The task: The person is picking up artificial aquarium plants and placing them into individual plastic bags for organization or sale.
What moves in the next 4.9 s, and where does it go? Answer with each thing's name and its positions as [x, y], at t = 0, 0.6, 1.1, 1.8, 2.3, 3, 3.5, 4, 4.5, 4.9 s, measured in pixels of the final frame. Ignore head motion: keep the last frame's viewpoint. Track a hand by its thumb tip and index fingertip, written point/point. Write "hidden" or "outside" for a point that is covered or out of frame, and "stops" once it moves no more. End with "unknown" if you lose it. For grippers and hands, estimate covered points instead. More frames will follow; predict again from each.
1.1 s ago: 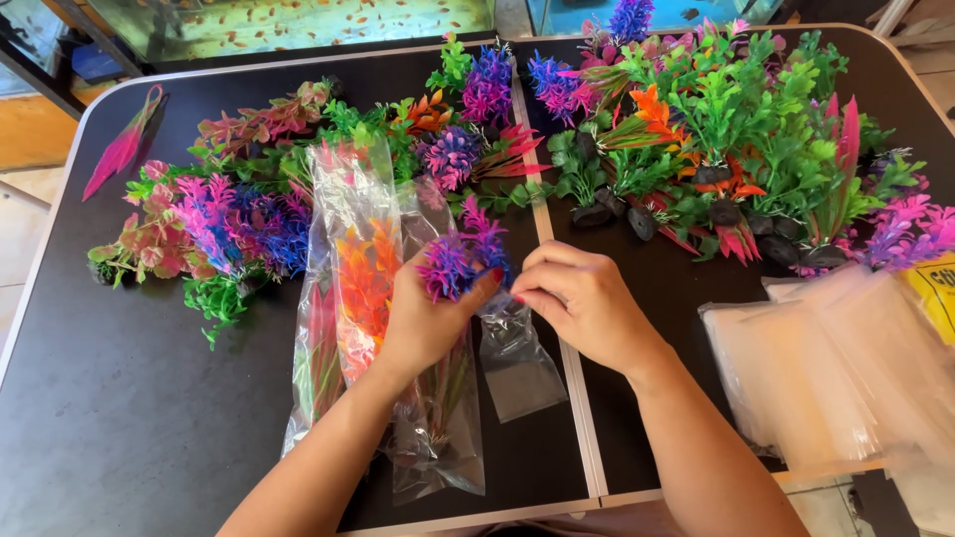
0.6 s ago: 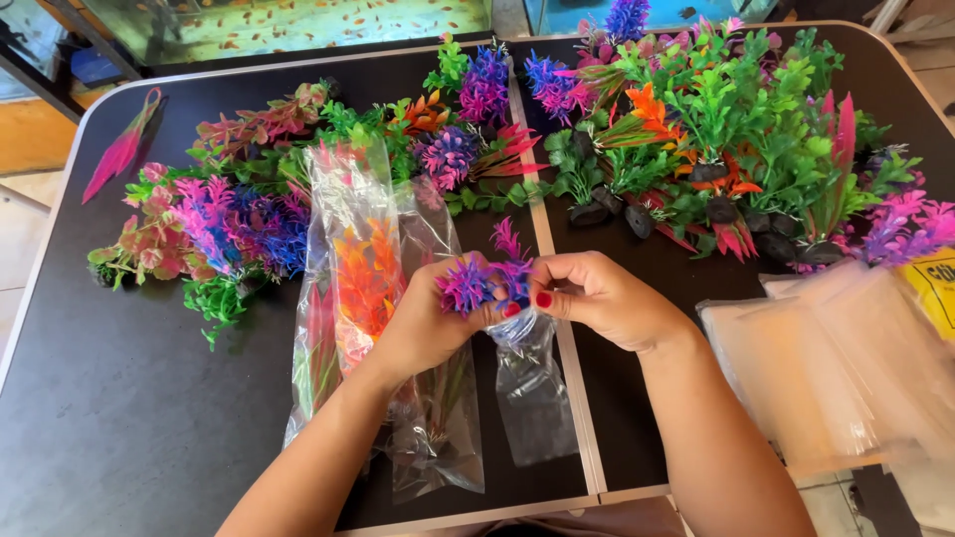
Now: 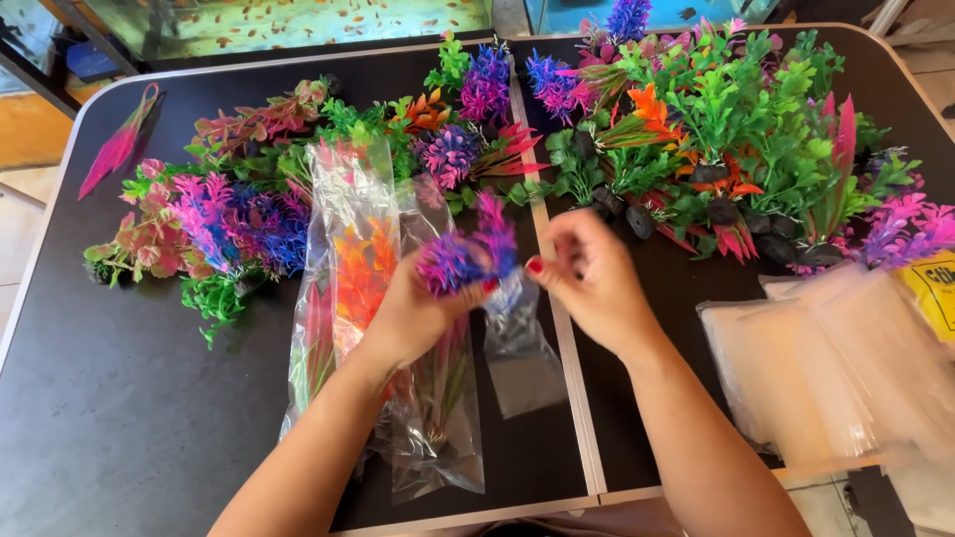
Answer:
blue and magenta artificial aquarium plant: [475, 258] [497, 259] [514, 222] [534, 272] [539, 287] [547, 268] [539, 287] [497, 234] [473, 248] [461, 243]
small clear plastic bag: [521, 346] [507, 369] [523, 360] [514, 379] [506, 373] [502, 371] [512, 376] [522, 336] [537, 337] [550, 340]
left hand: [498, 291]/[489, 265] [502, 282]/[490, 300] [494, 268]/[498, 265] [494, 281]/[496, 297] [504, 280]/[500, 292] [533, 314]/[514, 317] [550, 320]/[538, 317] [506, 283]/[494, 239] [497, 279]/[486, 245] [488, 257]/[477, 249]
right hand: [530, 262]/[542, 248] [488, 288]/[483, 274] [516, 263]/[506, 242] [514, 305]/[514, 270] [532, 306]/[528, 279] [532, 278]/[533, 272] [536, 301]/[535, 270] [550, 264]/[566, 249] [523, 285]/[522, 280] [510, 309]/[505, 284]

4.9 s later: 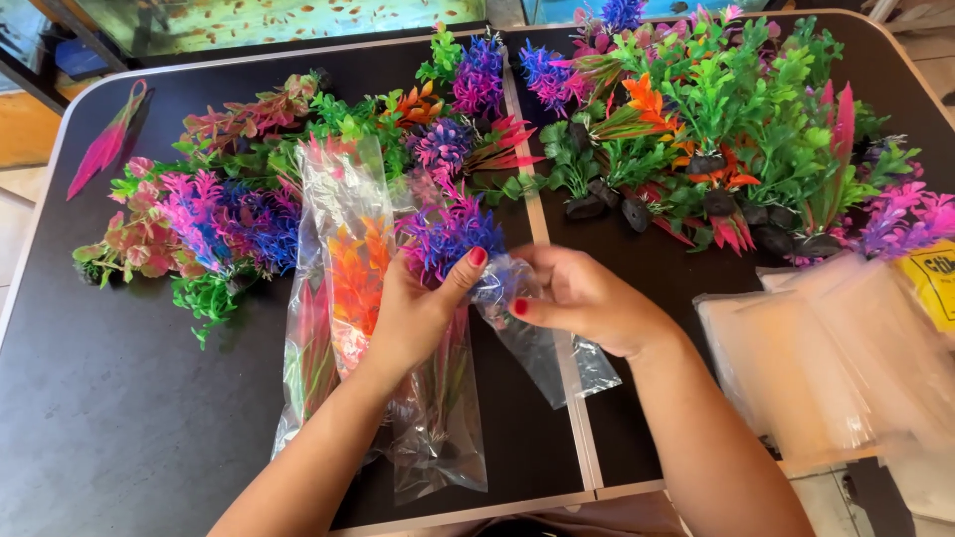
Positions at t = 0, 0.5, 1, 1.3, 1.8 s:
left hand: [483, 254]/[471, 246] [483, 274]/[433, 183] [495, 273]/[476, 294] [484, 267]/[479, 294] [484, 268]/[473, 274]
right hand: [506, 306]/[501, 281] [479, 317]/[480, 302] [501, 299]/[502, 273] [505, 294]/[509, 273] [507, 298]/[518, 282]

